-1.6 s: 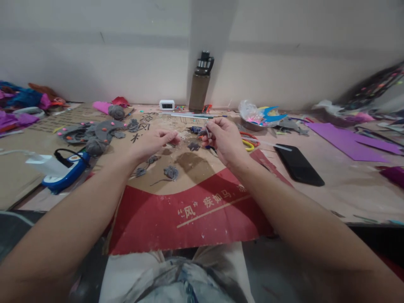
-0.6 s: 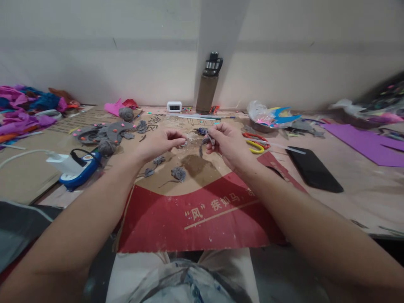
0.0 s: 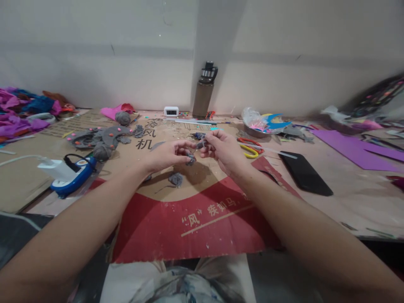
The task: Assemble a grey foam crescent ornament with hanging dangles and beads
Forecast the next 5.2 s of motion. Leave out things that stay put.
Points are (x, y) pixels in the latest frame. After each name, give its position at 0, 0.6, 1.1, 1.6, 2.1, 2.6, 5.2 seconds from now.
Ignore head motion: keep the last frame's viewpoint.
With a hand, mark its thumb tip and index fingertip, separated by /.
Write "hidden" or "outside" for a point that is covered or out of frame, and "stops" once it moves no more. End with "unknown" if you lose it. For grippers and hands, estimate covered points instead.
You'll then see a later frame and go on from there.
grey foam flower dangle: (195, 152) (189, 143) (191, 142) (197, 143) (198, 143) (198, 144) (210, 146)
left hand: (192, 161)/(199, 148) (182, 143)/(184, 134) (186, 148)/(188, 140) (190, 155)/(188, 151) stops
right hand: (204, 134)/(208, 137) (204, 134)/(209, 137) (207, 134)/(212, 133) (218, 128)/(221, 121) (222, 121)/(226, 119) (225, 114)/(228, 110) (220, 117)/(221, 122)

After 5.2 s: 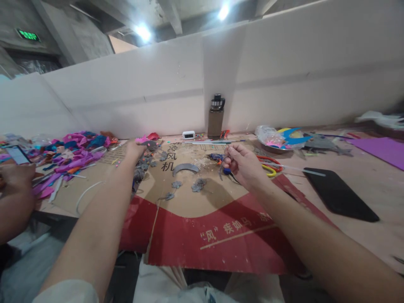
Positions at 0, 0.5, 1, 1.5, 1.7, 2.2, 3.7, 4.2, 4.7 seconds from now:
grey foam crescent with pink beads and dangles: hidden (151, 128) (155, 127) (161, 129) (161, 130) (162, 130) (165, 133) (165, 133) (158, 138)

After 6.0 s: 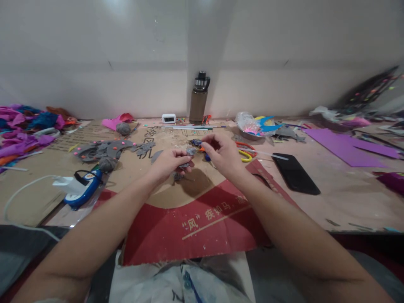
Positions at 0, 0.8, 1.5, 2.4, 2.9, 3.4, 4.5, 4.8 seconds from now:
left hand: (195, 158)/(192, 161) (198, 158)/(195, 161) (197, 159)/(196, 160) (195, 155)/(193, 155) (195, 156)/(192, 158) (190, 161)/(191, 153) (182, 155)/(184, 148) (181, 157)/(183, 152)
right hand: (203, 144)/(202, 140) (197, 151)/(193, 155) (196, 149)/(195, 156) (201, 144)/(196, 142) (198, 147)/(200, 153) (201, 147)/(202, 150) (199, 156)/(198, 158) (198, 159)/(199, 163)

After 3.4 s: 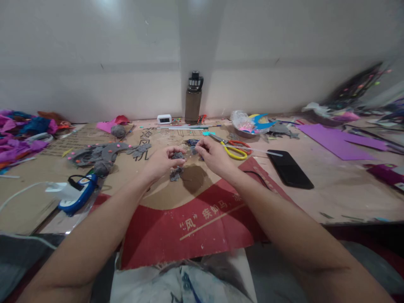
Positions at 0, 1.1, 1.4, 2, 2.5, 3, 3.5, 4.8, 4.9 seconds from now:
grey foam flower dangle: (186, 154) (182, 155) (183, 157) (182, 159) (180, 160) (179, 162) (182, 163) (189, 158) (189, 159)
left hand: (186, 161)/(187, 153) (177, 156)/(179, 148) (177, 158)/(178, 153) (177, 158)/(176, 155) (173, 156)/(175, 152) (173, 159)/(174, 157) (177, 163)/(185, 158) (190, 162)/(190, 164) (190, 161)/(189, 165)
right hand: (196, 147)/(197, 150) (194, 156)/(194, 158) (194, 159)/(195, 163) (192, 164)/(194, 168) (190, 168)/(194, 172) (193, 168)/(194, 172) (189, 157)/(191, 161) (189, 148)/(193, 151) (189, 148)/(193, 152)

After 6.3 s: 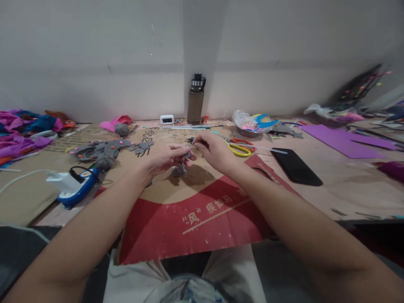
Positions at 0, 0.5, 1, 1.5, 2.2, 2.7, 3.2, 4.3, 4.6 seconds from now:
grey foam flower dangle: (185, 160) (185, 163) (187, 164) (188, 167) (193, 167) (188, 167) (179, 157) (177, 192) (177, 192)
grey foam flower dangle: (178, 170) (178, 170) (178, 170) (178, 170) (178, 170) (178, 170) (178, 170) (168, 170) (165, 172)
left hand: (190, 148)/(192, 156) (190, 149)/(192, 154) (192, 154)/(193, 156) (194, 159)/(191, 161) (188, 152)/(199, 177) (188, 143)/(198, 153) (185, 139)/(182, 145) (175, 151)/(174, 156) (175, 152)/(173, 156)
right hand: (196, 144)/(195, 146) (202, 140)/(200, 143) (203, 138)/(203, 141) (206, 134)/(204, 138) (201, 136)/(199, 139) (194, 144)/(193, 147) (191, 148)/(189, 151) (200, 146)/(201, 150) (203, 151)/(211, 149)

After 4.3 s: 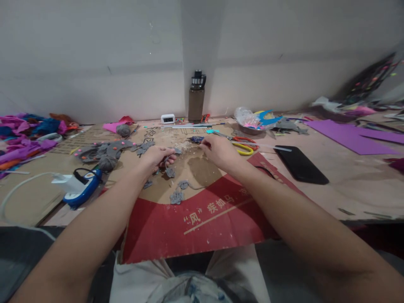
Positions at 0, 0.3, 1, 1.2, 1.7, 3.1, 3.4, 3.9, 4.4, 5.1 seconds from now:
blue hot glue gun: (198, 140) (205, 142) (206, 135) (202, 134) (195, 136) (189, 139) (185, 137) (187, 139) stops
left hand: (175, 151)/(175, 156) (176, 152)/(174, 156) (172, 154)/(170, 154) (171, 154)/(169, 154) (166, 154)/(166, 153) (165, 155)/(165, 158) (163, 150)/(162, 154) (166, 155)/(165, 158) stops
right hand: (201, 146)/(202, 149) (204, 150)/(212, 148) (208, 145)/(207, 144) (203, 150)/(202, 144) (196, 153)/(195, 146) (190, 151)/(188, 139) (187, 149)/(185, 139) (188, 152)/(186, 143) (188, 151)/(186, 145) (187, 152)/(187, 150)

